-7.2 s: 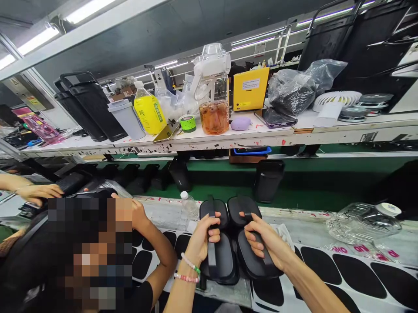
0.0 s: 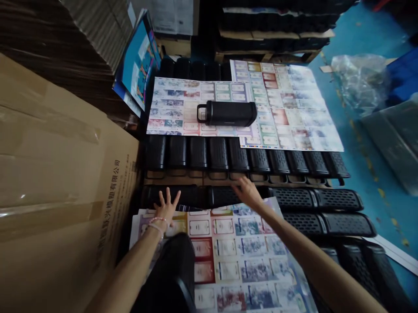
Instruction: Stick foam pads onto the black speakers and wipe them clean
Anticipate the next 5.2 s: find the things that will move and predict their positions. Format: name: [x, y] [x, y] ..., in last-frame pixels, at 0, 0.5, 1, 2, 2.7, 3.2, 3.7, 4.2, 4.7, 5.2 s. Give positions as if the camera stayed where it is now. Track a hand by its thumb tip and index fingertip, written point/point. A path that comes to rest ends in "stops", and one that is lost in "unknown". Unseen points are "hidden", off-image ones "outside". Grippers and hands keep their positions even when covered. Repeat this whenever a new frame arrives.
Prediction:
black speaker with handle: [171, 278] [171, 278] [171, 278] outside outside outside outside outside outside outside
black speaker with handle: [230, 114] [230, 114] [233, 116] [242, 217] [254, 283] [254, 283] [274, 288] outside outside outside
colorful printed sheet: [198, 108] [198, 108] [202, 113] [201, 194] [200, 249] stops
left hand: [169, 227]/[179, 193] [171, 221]/[180, 191] [170, 225]/[180, 191] outside outside outside outside outside outside unknown
right hand: [233, 185]/[232, 180] [228, 130]/[225, 130] [221, 133]/[221, 134] [226, 236]/[224, 238] outside/[223, 302] [181, 291]/[180, 278] [214, 299]/[211, 296] outside outside outside

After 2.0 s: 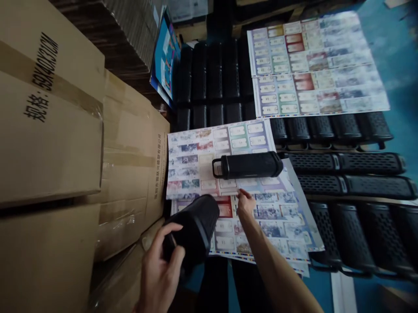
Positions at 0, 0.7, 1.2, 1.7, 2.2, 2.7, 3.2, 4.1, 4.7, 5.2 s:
black speaker with handle: [193, 231] [196, 233] [197, 229] [202, 229] [250, 249] [257, 279] [261, 275] [267, 269] [253, 264] [263, 264]
black speaker with handle: [251, 165] [256, 200] [256, 200] [271, 203] [329, 264] [371, 269] [395, 272] [406, 269] [405, 274] outside
colorful printed sheet: [221, 158] [221, 198] stops
left hand: [181, 243]/[179, 228] [188, 246]/[188, 233] [198, 239]/[187, 236] [210, 233]/[205, 245] [273, 261]/[265, 243] [281, 287]/[261, 260] unknown
right hand: [242, 189]/[240, 191] [242, 239]/[239, 228] [208, 217]/[207, 211] [229, 210]/[227, 209] [305, 291]/[306, 281] outside/[302, 278] [347, 303]/[329, 277] [345, 287]/[330, 259] [350, 297]/[323, 256] [378, 281]/[370, 287]

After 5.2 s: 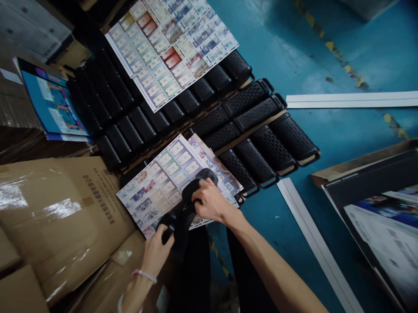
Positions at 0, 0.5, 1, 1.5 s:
black speaker with handle: [174, 224] [176, 219] [181, 223] [184, 223]
black speaker with handle: [199, 188] [198, 192] [201, 198] [201, 198]
left hand: [173, 234]/[173, 231] [193, 225]/[191, 221] [199, 224]/[188, 233] [196, 223]/[186, 230]
right hand: [198, 202]/[196, 208] [190, 211]/[191, 215] [267, 186]/[265, 187] [265, 185]/[263, 186]

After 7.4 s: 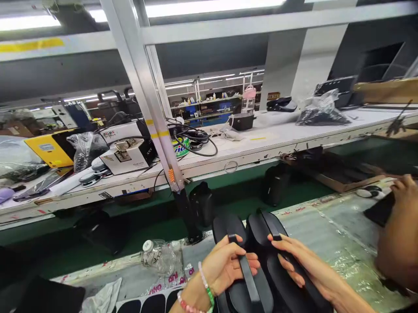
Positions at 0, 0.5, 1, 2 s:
pair of black speakers with handles: [284, 265] [271, 260] [256, 255] [256, 255]
left hand: [242, 253]/[240, 239] [237, 254]/[235, 238] outside outside

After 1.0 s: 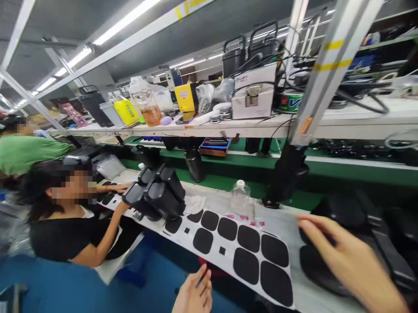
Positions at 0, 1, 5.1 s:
left hand: [203, 271]/[205, 266] [195, 222]/[196, 222] [202, 213]/[200, 184]
right hand: [279, 230]/[276, 226] [224, 236]/[222, 235] [202, 224]/[222, 198]

